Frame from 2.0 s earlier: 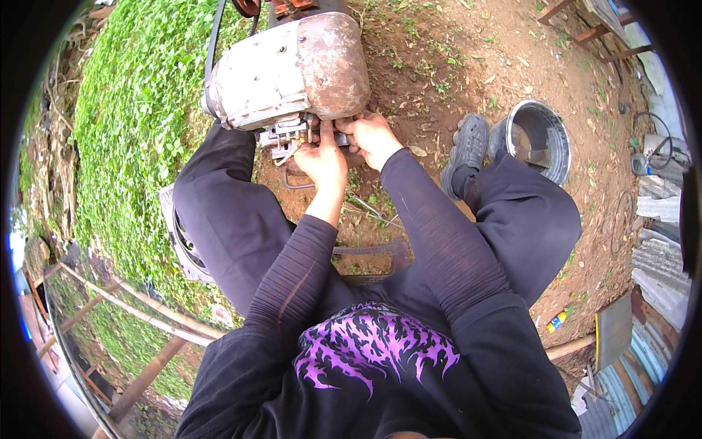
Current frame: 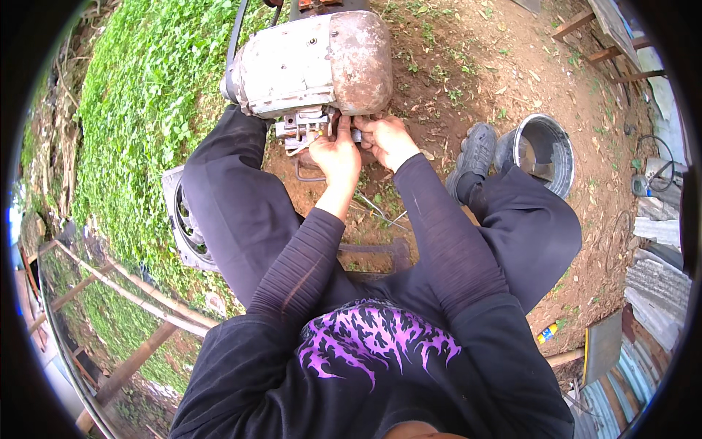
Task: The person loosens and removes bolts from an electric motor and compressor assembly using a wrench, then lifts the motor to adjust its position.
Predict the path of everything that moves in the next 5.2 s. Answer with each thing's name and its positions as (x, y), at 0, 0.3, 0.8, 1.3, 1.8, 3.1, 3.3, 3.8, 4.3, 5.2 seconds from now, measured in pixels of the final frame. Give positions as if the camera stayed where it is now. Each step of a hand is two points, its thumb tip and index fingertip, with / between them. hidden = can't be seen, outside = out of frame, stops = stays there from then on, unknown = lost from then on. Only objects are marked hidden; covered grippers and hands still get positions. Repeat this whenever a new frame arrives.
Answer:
silver combination wrench: (370, 203) (370, 203) (370, 203) (370, 203) (369, 201) (363, 182) (352, 164) (373, 140) (370, 132) (346, 146)
air compressor with electric motor: (311, 63) (311, 63) (311, 63) (323, 81) (321, 83) (316, 64) stops
left hand: (345, 119)/(338, 114) (347, 124)/(343, 120) (357, 162)/(354, 154) (339, 186)/(342, 174) (333, 190)/(337, 186) (376, 171)/(375, 175) (363, 158)/(363, 168) (215, 34)/(235, 27) (268, 28)/(259, 35) (268, 33)/(257, 34)
right hand: (357, 119)/(357, 117) (358, 118)/(358, 117) (368, 116)/(373, 113) (425, 197)/(430, 198) (386, 216)/(387, 218) (372, 157)/(376, 159) (367, 169)/(369, 164) (385, 149)/(387, 148) (385, 143)/(385, 140) (336, 154)/(333, 160)

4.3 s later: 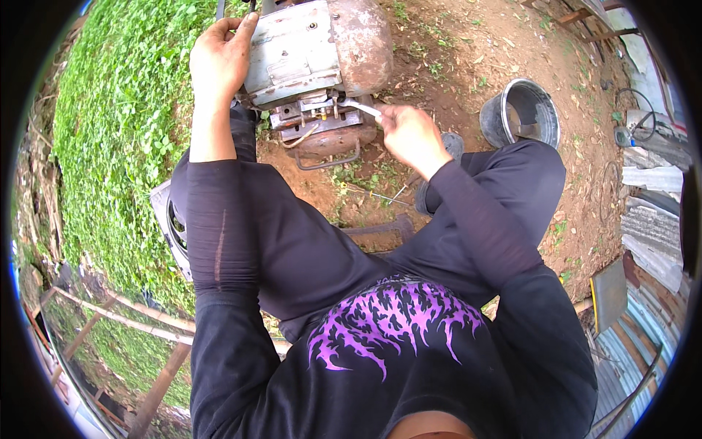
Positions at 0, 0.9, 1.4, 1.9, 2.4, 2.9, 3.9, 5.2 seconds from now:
silver combination wrench: (372, 111) (347, 128) (398, 78) (384, 97) (369, 112) (359, 133) (367, 118) (377, 102)
right hand: (384, 121)/(382, 118) (333, 139)/(331, 145) (382, 86)/(385, 78) (390, 98)/(393, 93) (371, 119)/(373, 121) (353, 148)/(347, 147) (370, 124)/(365, 136) (390, 100)/(389, 101)

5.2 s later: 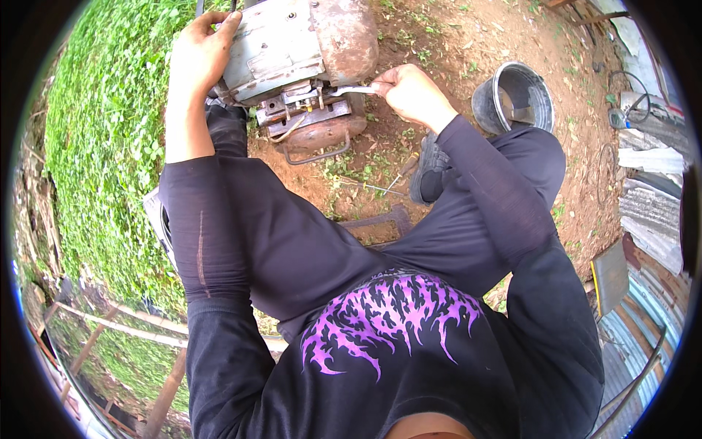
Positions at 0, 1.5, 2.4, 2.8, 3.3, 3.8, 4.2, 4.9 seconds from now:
silver combination wrench: (362, 90) (327, 121) (353, 90) (353, 100) (350, 110) (349, 109) (347, 108) (349, 100)
left hand: (238, 15)/(227, 19) (234, 15)/(223, 17) (238, 18)/(229, 20) (257, 41)/(238, 19) (259, 57)/(244, 17) (265, 53)/(246, 14) (317, 68)/outside (337, 64)/outside
right hand: (376, 88)/(375, 90) (330, 127)/(319, 138) (364, 89)/(362, 95) (359, 100)/(361, 115) (355, 116)/(351, 123) (353, 115)/(347, 126) (349, 113)/(353, 126) (349, 99)/(359, 116)

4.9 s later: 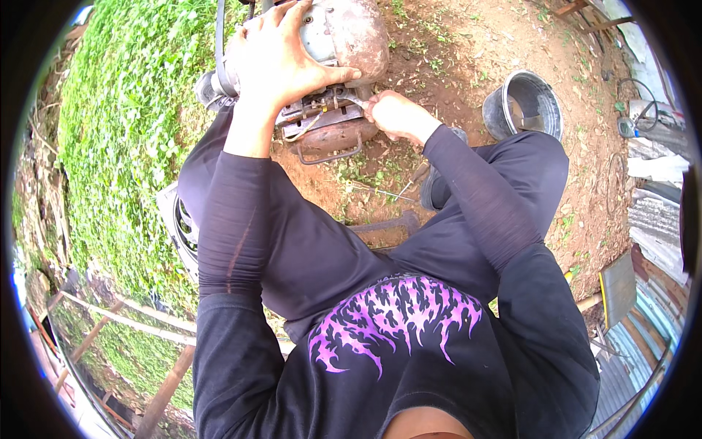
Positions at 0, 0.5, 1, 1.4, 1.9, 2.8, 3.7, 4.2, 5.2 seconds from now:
silver combination wrench: (363, 105) (365, 107) (354, 112) (351, 118) (357, 116) (364, 98) (449, 69) (414, 40) (415, 36)
left hand: (352, 69)/outside (344, 75)/outside (344, 74)/outside (344, 66)/outside (336, 74)/outside (344, 76)/outside (334, 69)/(297, 1) (231, 39)/(234, 50) (234, 44)/(231, 54)
right hand: (363, 105)/(372, 121) (370, 110)/(366, 125) (356, 115)/(358, 127) (351, 118)/(350, 131) (361, 118)/(360, 133) (363, 98)/(368, 109) (442, 75)/(451, 85) (372, 71)/(405, 58) (373, 73)/(406, 55)

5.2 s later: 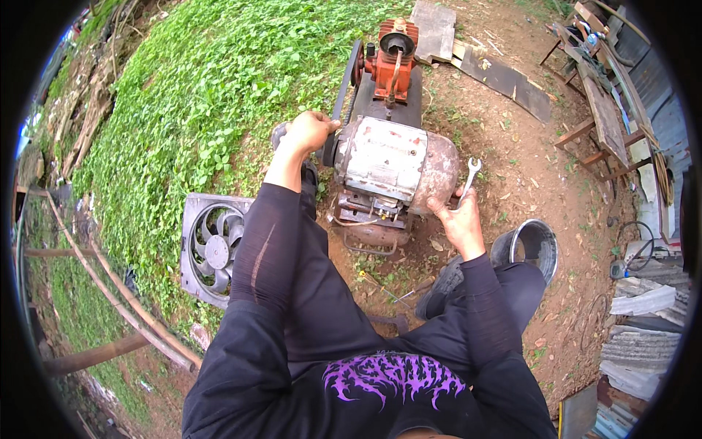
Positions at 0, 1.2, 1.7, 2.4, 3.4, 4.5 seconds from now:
silver combination wrench: (468, 182) (466, 179) (467, 171) (486, 142) (463, 92) hidden
air compressor with electric motor: (386, 145) (386, 145) (386, 145) (386, 145) (361, 161) (374, 201)
left hand: (336, 121)/(328, 126) (329, 110)/(339, 125) (321, 119)/(335, 128) (290, 115)/(286, 119) (343, 248)/(356, 249) (327, 281)/(343, 278)
right hand: (430, 201)/(456, 193) (433, 192)/(453, 183) (433, 186)/(451, 175) (464, 144)/(466, 158) (455, 89)/(449, 92) (446, 62)/(441, 63)

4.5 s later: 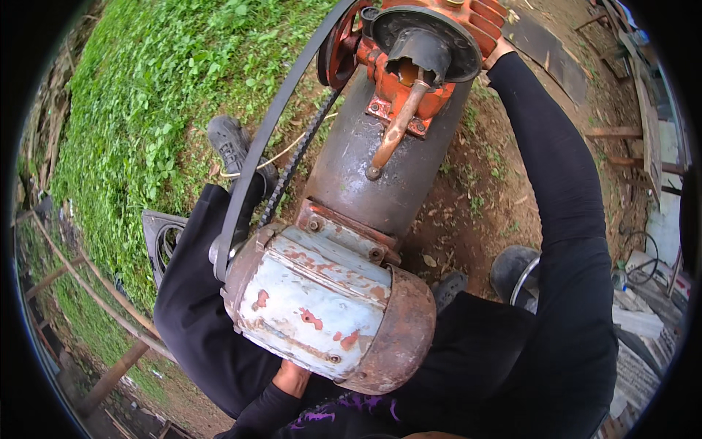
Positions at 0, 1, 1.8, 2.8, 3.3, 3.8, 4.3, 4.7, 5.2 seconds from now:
silver combination wrench: hidden (566, 165) (588, 301) (490, 281) (423, 227) (428, 229) (425, 220) (429, 225) (429, 234)
air compressor with electric motor: (351, 214) (374, 162) (382, 164) (395, 176) (387, 178) (379, 170) (380, 170) (377, 168) (371, 174)
left hand: (297, 314)/(315, 305) (238, 198)/(258, 195) (259, 201)/(257, 197) (267, 236)/(278, 224) (265, 219)/(293, 215) (272, 230)/(288, 221) (252, 228)/(280, 224) (276, 252)/(294, 247) (267, 249)/(285, 238)
right hand: (473, 17)/(465, 17) (571, 156)/(566, 149) (608, 285)/(610, 283) (499, 274)/(490, 259) (396, 232)/(389, 243) (393, 225)/(403, 229) (394, 213)/(401, 217) (396, 220)/(409, 226) (391, 236)/(410, 234)

